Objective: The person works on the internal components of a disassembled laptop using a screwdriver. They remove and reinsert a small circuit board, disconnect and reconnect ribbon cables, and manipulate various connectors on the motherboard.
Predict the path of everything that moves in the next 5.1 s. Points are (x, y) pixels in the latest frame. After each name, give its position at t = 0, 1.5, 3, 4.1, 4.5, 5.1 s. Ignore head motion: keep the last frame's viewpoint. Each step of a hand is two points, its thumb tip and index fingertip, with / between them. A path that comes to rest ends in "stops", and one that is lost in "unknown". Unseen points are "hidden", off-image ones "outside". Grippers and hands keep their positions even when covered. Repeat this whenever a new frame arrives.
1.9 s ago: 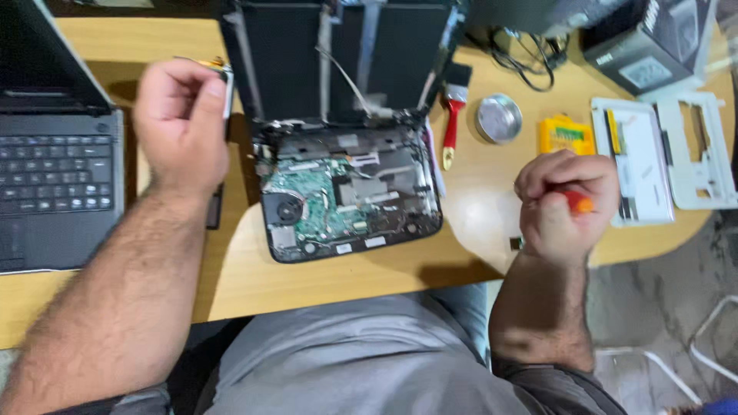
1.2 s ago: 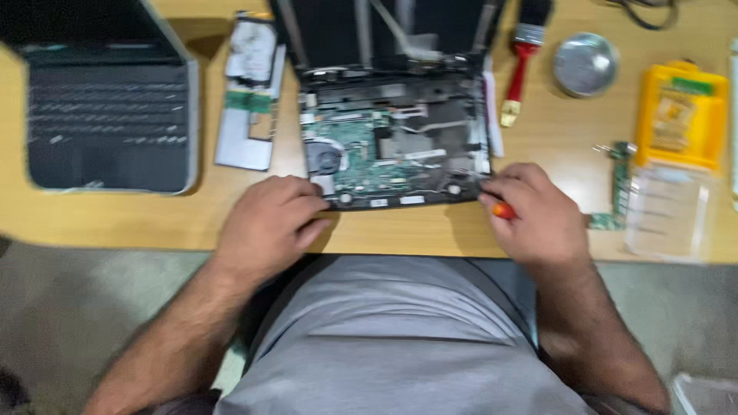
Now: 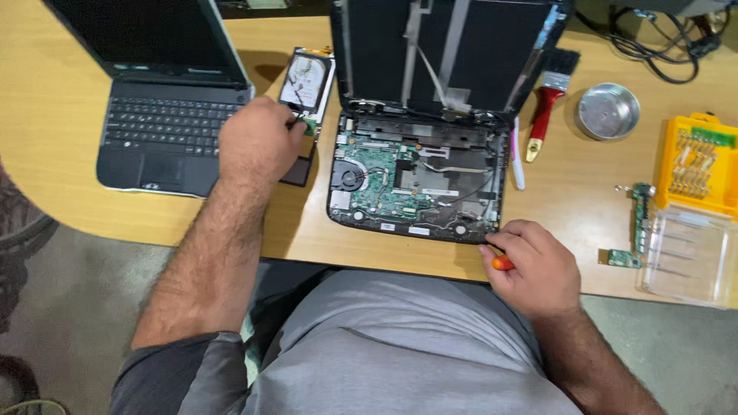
orange-handled screwdriver: (500, 262) (496, 262) (481, 213) stops
black cable with white connectors: (297, 113) (428, 196) (431, 204) stops
left hand: (300, 127)/(291, 121) (391, 195)/(404, 194) (401, 209)/(404, 200) (400, 203)/(400, 200) (402, 199)/(399, 197) (402, 209)/(403, 195)
right hand: (485, 245)/(489, 238) (479, 244)/(483, 236) (460, 206)/(460, 206) stops

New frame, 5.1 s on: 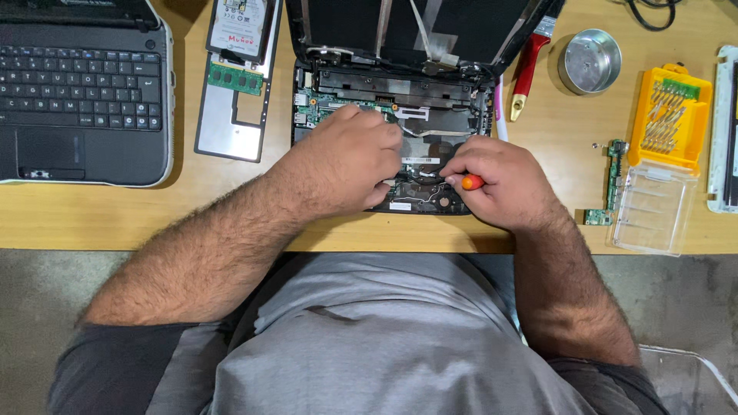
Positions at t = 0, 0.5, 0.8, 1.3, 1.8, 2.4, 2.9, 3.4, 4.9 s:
orange-handled screwdriver: (470, 182) (470, 182) (469, 183) (489, 178) (485, 176) (506, 173) (599, 160) (507, 177) (482, 196)
left hand: (385, 185)/(386, 169) (390, 180)/(383, 171) (398, 173)/(387, 172) (397, 180)/(385, 173) (397, 187)/(396, 169) (393, 163)/(402, 143) (399, 153)/(405, 137) (393, 146)/(395, 140) (396, 177)/(394, 166)
right hand: (447, 176)/(447, 178) (446, 177)/(447, 178) (445, 177)/(446, 178) (463, 176)/(462, 169) (468, 168)/(465, 162) (481, 162)/(480, 155) (572, 132)/(573, 141) (478, 169)/(474, 163) (458, 190)/(462, 179)

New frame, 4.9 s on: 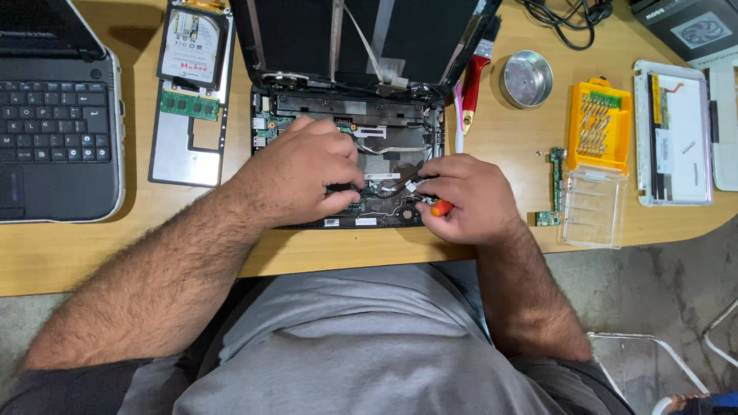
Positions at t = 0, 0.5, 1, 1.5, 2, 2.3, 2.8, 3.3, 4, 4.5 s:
black cable with white connectors: (384, 191) (389, 189) (392, 190) (393, 186) (371, 141) (376, 148) (387, 159) (381, 173) (403, 161) (404, 170)
left hand: (357, 195)/(355, 184) (365, 218)/(372, 206) (373, 211)/(370, 199) (376, 225)/(385, 208) (370, 190)/(367, 175) (361, 192)/(359, 170) (367, 193)/(377, 185) (374, 191)/(362, 183) (402, 217)/(400, 194) (390, 211)/(385, 202)
right hand: (417, 203)/(420, 193) (417, 207)/(410, 180) (416, 191)/(416, 184) (417, 201)/(407, 180) (425, 184)/(419, 180) (420, 185)/(416, 183) (415, 191)/(411, 182) (421, 193)/(419, 189) (419, 200)/(420, 198) (414, 208)/(411, 197)

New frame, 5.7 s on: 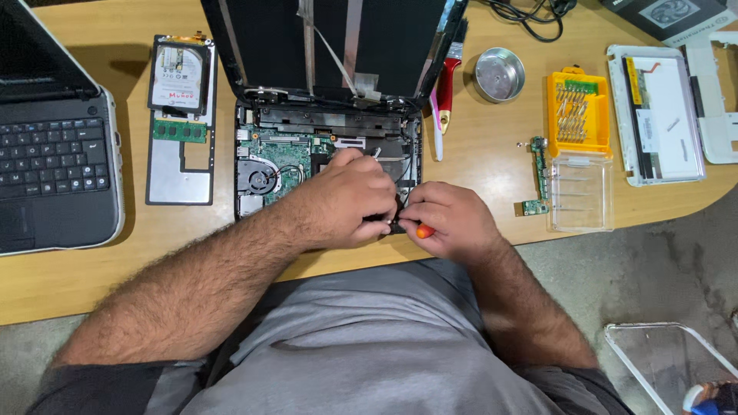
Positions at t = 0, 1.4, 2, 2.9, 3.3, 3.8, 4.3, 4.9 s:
orange-handled screwdriver: (424, 231) (419, 170) (416, 165) (540, 212) (541, 203) (443, 224) (402, 214) (422, 206)
narrow green circuit board: (540, 178) (540, 178) (540, 178) (538, 173) (546, 165) (422, 208) (408, 160) (407, 165)
left hand: (393, 230)/(384, 216) (389, 234)/(382, 216) (389, 235)/(382, 217) (388, 227)/(383, 212) (385, 224)/(379, 209) (382, 205)/(377, 197) (383, 208)/(387, 178) (385, 205)/(384, 190)
right hand: (405, 223)/(405, 221) (405, 163)/(404, 133) (405, 164)/(408, 123) (536, 217)/(526, 193) (530, 208)/(529, 188) (423, 220)/(418, 200) (393, 213)/(392, 191) (403, 206)/(412, 177)

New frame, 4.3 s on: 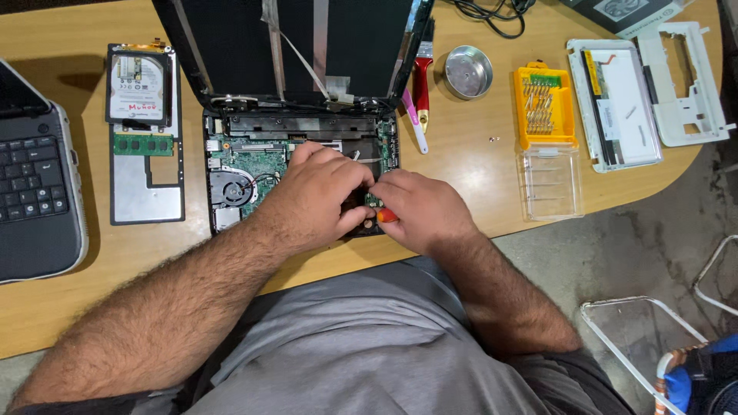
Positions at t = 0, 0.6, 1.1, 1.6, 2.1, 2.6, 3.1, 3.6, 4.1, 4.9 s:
orange-handled screwdriver: (385, 216) (404, 206) (410, 220) (411, 222) (413, 221) (415, 221) (409, 223) (409, 223) (418, 225) (560, 144)
black cable with white connectors: (355, 159) (357, 161) hidden hidden hidden (351, 201) (355, 208) stops
left hand: (366, 211)/(368, 181) (368, 208)/(365, 193) (379, 212)/(369, 201) (376, 209)/(371, 203) (378, 214)/(370, 204) (351, 204)/(347, 187) (356, 212)/(350, 206) (357, 207)/(355, 204) (363, 214)/(356, 207) (362, 214)/(361, 198)
right hand: (375, 215)/(373, 193) (386, 208)/(392, 178) (389, 224)/(393, 185) (385, 225)/(394, 202) (385, 224)/(395, 203) (384, 223)/(393, 200) (388, 217)/(385, 205) (388, 216)/(387, 204) (393, 216)/(394, 203) (554, 132)/(559, 134)

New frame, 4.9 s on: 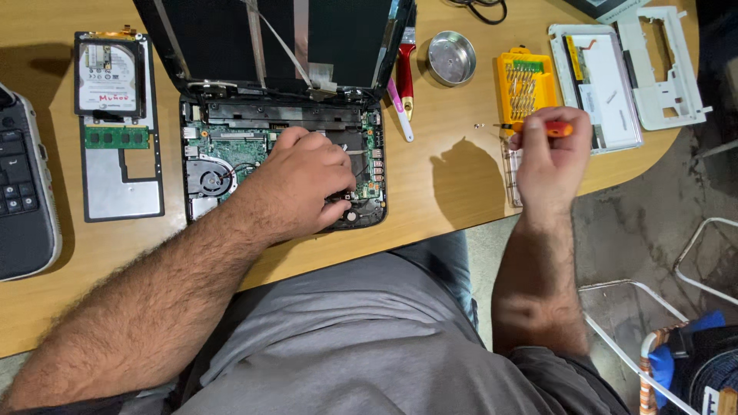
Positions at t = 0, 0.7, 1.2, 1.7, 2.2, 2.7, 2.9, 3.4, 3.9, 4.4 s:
orange-handled screwdriver: (542, 128) (519, 121) (458, 131) (399, 122) (361, 98) (388, 115) (388, 118) (386, 125) (389, 127) (382, 120)
black cable with white connectors: (344, 195) (344, 195) (331, 192) (317, 188) stops
left hand: (347, 203)/(345, 188) (349, 205)/(346, 188) (357, 177)/(359, 148) (331, 135)/(338, 127) (319, 121)/(316, 101) (310, 118)/(305, 105) (316, 123)/(314, 109) (321, 132)/(314, 115) (322, 133)/(321, 124) (327, 143)/(324, 133)
right hand: (536, 116)/(541, 117) (514, 115)/(522, 113) (467, 123)/(479, 118) (397, 118)/(412, 111) (347, 96)/(363, 86) (389, 116)/(403, 107) (389, 123)/(400, 113) (380, 130)/(395, 120) (382, 132)/(400, 119) (377, 140)/(407, 95)

